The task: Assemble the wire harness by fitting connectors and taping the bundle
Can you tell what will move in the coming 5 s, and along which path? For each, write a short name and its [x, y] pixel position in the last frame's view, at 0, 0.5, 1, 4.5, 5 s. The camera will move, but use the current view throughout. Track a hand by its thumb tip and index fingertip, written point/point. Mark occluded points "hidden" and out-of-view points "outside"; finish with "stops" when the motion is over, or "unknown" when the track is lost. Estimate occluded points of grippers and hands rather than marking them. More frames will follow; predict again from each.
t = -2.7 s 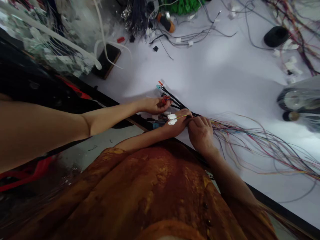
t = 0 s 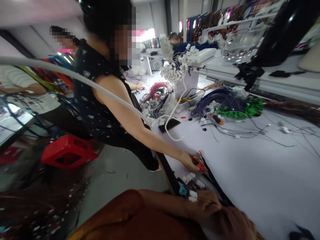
multicolored wire harness with connectors: [231, 212] [229, 208] [228, 209] [221, 196] [220, 195]
left hand: [220, 219]/[216, 214] [215, 204]/[219, 213] [216, 215]/[214, 207] [234, 211]/[223, 205] [233, 211]/[222, 205]

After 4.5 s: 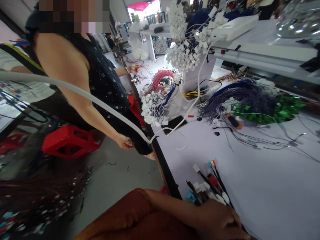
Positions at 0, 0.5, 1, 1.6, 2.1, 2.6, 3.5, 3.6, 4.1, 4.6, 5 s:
multicolored wire harness with connectors: [235, 223] [234, 222] outside outside outside outside [227, 228] stops
left hand: outside/[237, 235] outside/[236, 234] outside/[237, 234] [206, 206]/[205, 208] [239, 194]/[235, 184] [231, 179]/[243, 187] [230, 179]/[239, 184] [230, 179]/[239, 184] [231, 179]/[239, 184] [230, 178]/[239, 183] [227, 177]/[239, 184]

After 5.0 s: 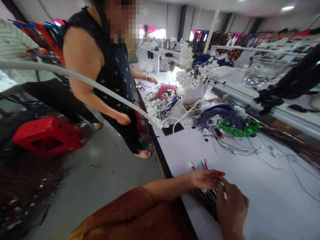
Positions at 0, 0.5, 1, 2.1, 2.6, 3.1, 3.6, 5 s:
multicolored wire harness with connectors: [213, 205] [212, 205] [211, 204] [209, 203] [209, 203] [240, 239] outside outside
right hand: [220, 184]/[220, 178] [217, 184]/[218, 177] [215, 184]/[217, 178] [215, 184]/[216, 178] [214, 183]/[216, 177] [217, 184]/[219, 181] [218, 186]/[216, 186] [226, 185]/[221, 186]

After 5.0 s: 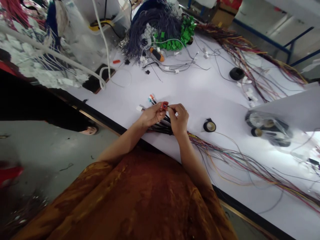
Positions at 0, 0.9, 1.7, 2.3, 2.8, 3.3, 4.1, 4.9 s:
multicolored wire harness with connectors: [193, 139] [192, 141] [184, 134] [186, 138] [192, 138] [200, 141] [198, 139] [204, 143]
left hand: [162, 103]/[166, 104] [166, 104]/[168, 104] [167, 102]/[168, 105] [165, 103]/[168, 105] [163, 102]/[161, 97] [154, 101]/[153, 95] [162, 129]/[167, 127] [171, 132]/[176, 126]
right hand: [170, 107]/[167, 110] [172, 107]/[172, 112] [160, 119]/[166, 108] [163, 121]/[169, 110] [173, 117]/[170, 118] [176, 126]/[176, 119] [176, 131]/[174, 125] [182, 118]/[182, 124]

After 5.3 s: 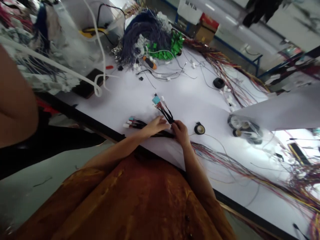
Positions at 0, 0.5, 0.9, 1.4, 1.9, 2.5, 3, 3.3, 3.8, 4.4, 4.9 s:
multicolored wire harness with connectors: [193, 145] [196, 147] [196, 146] [183, 144] [183, 144] [191, 146] [188, 146] [188, 146] [190, 146] [191, 143] [191, 143]
left hand: [171, 126]/[169, 122] [171, 115]/[173, 113] [170, 117]/[171, 117] [172, 116]/[167, 117] [173, 115]/[170, 116] [171, 126]/[171, 121] [173, 125]/[171, 124] [173, 124]/[168, 126] [173, 123]/[168, 124] [167, 119]/[163, 119] [158, 137]/[161, 133]
right hand: [172, 124]/[171, 126] [168, 112]/[170, 103] [168, 112]/[167, 108] [170, 103]/[170, 101] [170, 98]/[169, 102] [170, 127]/[169, 133] [169, 129]/[168, 131] [169, 130]/[168, 131] [168, 133]/[171, 129] [218, 162]/[219, 159] [200, 160]/[208, 146]

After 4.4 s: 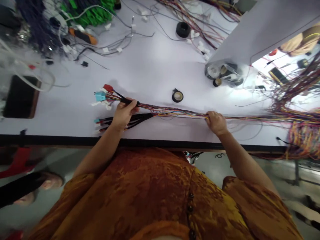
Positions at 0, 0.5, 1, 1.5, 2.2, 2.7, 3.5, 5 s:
black electrical tape roll: [178, 96] [178, 96] [178, 96] [178, 96] [178, 96] [178, 96] [178, 96] [147, 104]
left hand: [138, 100]/[134, 101] [140, 122]/[141, 117] [149, 117]/[151, 116] [147, 117]/[151, 115] [144, 115]/[148, 115] [142, 120]/[145, 113] [142, 101]/[141, 97] [142, 100]/[139, 100]
right hand: [208, 118]/[208, 115] [190, 125]/[193, 108] [179, 117]/[177, 115] [177, 119]/[178, 117] [244, 119]/[243, 122] [189, 109]/[187, 106] [145, 105]/[145, 105] [146, 97]/[145, 100]

